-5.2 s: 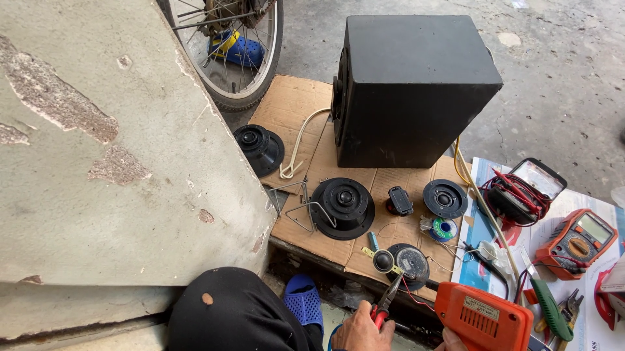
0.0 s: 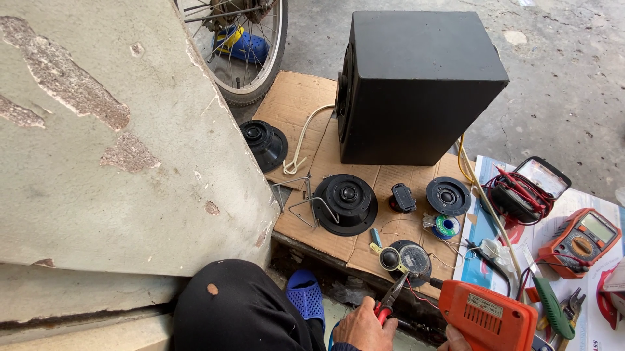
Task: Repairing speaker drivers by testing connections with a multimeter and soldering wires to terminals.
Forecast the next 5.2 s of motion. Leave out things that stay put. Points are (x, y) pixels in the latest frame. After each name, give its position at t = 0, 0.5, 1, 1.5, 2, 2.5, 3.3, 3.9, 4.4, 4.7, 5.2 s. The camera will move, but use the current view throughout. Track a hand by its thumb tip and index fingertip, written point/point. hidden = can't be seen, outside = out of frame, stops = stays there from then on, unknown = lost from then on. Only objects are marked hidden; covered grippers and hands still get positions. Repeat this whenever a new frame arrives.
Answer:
orange soldering gun: hidden hidden (493, 291) (464, 256) (457, 255) (455, 254) (458, 256) (455, 287) stops
red-handled needle-nose pliers: (390, 298) (390, 299) (382, 300) (369, 294) stops
small tweeter diaphragm with yellow tabs: (390, 258) (390, 259) (375, 259) (357, 257) (359, 257) (360, 256) stops
left hand: (399, 317)/(376, 316) (400, 318)/(376, 315) (391, 318)/(372, 326) (378, 312)/(366, 316) (379, 312)/(369, 316) (379, 312)/(367, 315) (379, 311)/(365, 314) (382, 308)/(364, 314) stops

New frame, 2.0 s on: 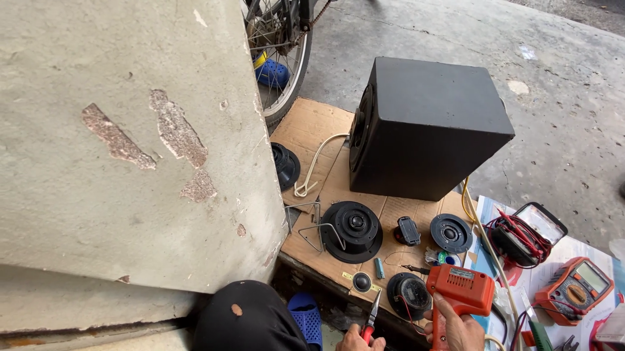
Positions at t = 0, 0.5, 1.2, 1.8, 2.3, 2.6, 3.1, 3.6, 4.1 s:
orange soldering gun: (459, 290) (457, 288) (460, 290) (456, 320) stops
right hand: (436, 292)/(437, 304) (434, 289)/(435, 302) (437, 293)/(435, 305) (430, 331)/(436, 330) stops

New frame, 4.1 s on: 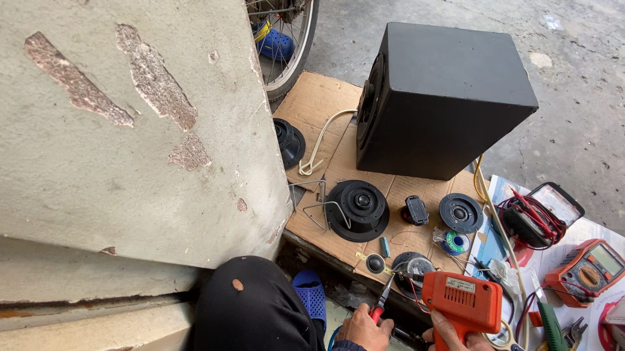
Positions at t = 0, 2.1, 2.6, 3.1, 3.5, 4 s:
orange soldering gun: (462, 301) outside outside outside (491, 273) (470, 264)
red-handled needle-nose pliers: (381, 301) hidden hidden (403, 307) (390, 305) (388, 303)
small tweeter diaphragm with yellow tabs: (375, 263) hidden hidden (405, 268) (389, 266) (387, 265)
right hand: (433, 311)/(439, 309) outside unknown

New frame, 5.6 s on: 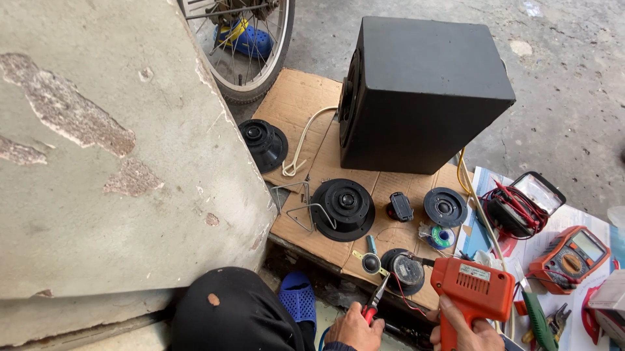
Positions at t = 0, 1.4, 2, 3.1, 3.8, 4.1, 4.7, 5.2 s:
orange soldering gun: (473, 289) (458, 304) (459, 304) (460, 305) (459, 305) (459, 305) (479, 306) (466, 307)
right hand: (442, 293)/(436, 307) (429, 317)/(432, 316) (430, 318)/(434, 316) (430, 318)/(433, 318) (429, 318)/(433, 316) (430, 318)/(433, 316) (446, 310)/(446, 308) (437, 319)/(439, 315)

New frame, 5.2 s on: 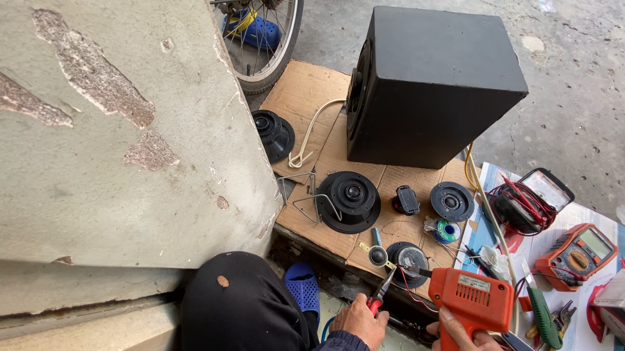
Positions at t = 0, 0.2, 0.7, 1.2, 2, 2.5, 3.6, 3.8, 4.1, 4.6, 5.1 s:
orange soldering gun: (471, 298) (470, 298) (467, 298) (468, 299) (468, 299) (468, 299) (470, 263) (459, 259) (456, 257) (454, 257) (451, 256)
right hand: (442, 310)/(443, 306) (440, 310)/(440, 309) (438, 310)/(440, 309) (438, 310)/(441, 308) (439, 310)/(442, 308) (439, 310)/(443, 308) (444, 268)/(438, 280) (436, 264)/(434, 275) (432, 262)/(428, 273) (430, 261)/(428, 273) (429, 258)/(424, 273)

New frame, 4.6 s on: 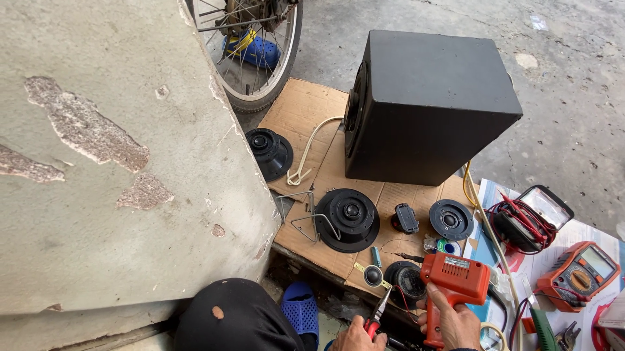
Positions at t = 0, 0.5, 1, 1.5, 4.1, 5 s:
orange soldering gun: (454, 279) (451, 277) (453, 278) (452, 278) (555, 346) (471, 344)
red-handled needle-nose pliers: (378, 315) (377, 313) (378, 314) (378, 314) (387, 321) (370, 327)
small tweeter diaphragm with yellow tabs: (373, 276) (372, 275) (373, 276) (373, 276) (385, 281) (374, 287)
left hand: (383, 334)/(364, 334) (383, 333)/(365, 334) (383, 333)/(365, 334) (383, 333)/(364, 334) (394, 337)/(373, 341) (375, 344)/(351, 342)
right hand: (430, 282)/(428, 295) (429, 280)/(424, 295) (429, 281)/(427, 295) (428, 281)/(425, 295) outside/(513, 350) outside

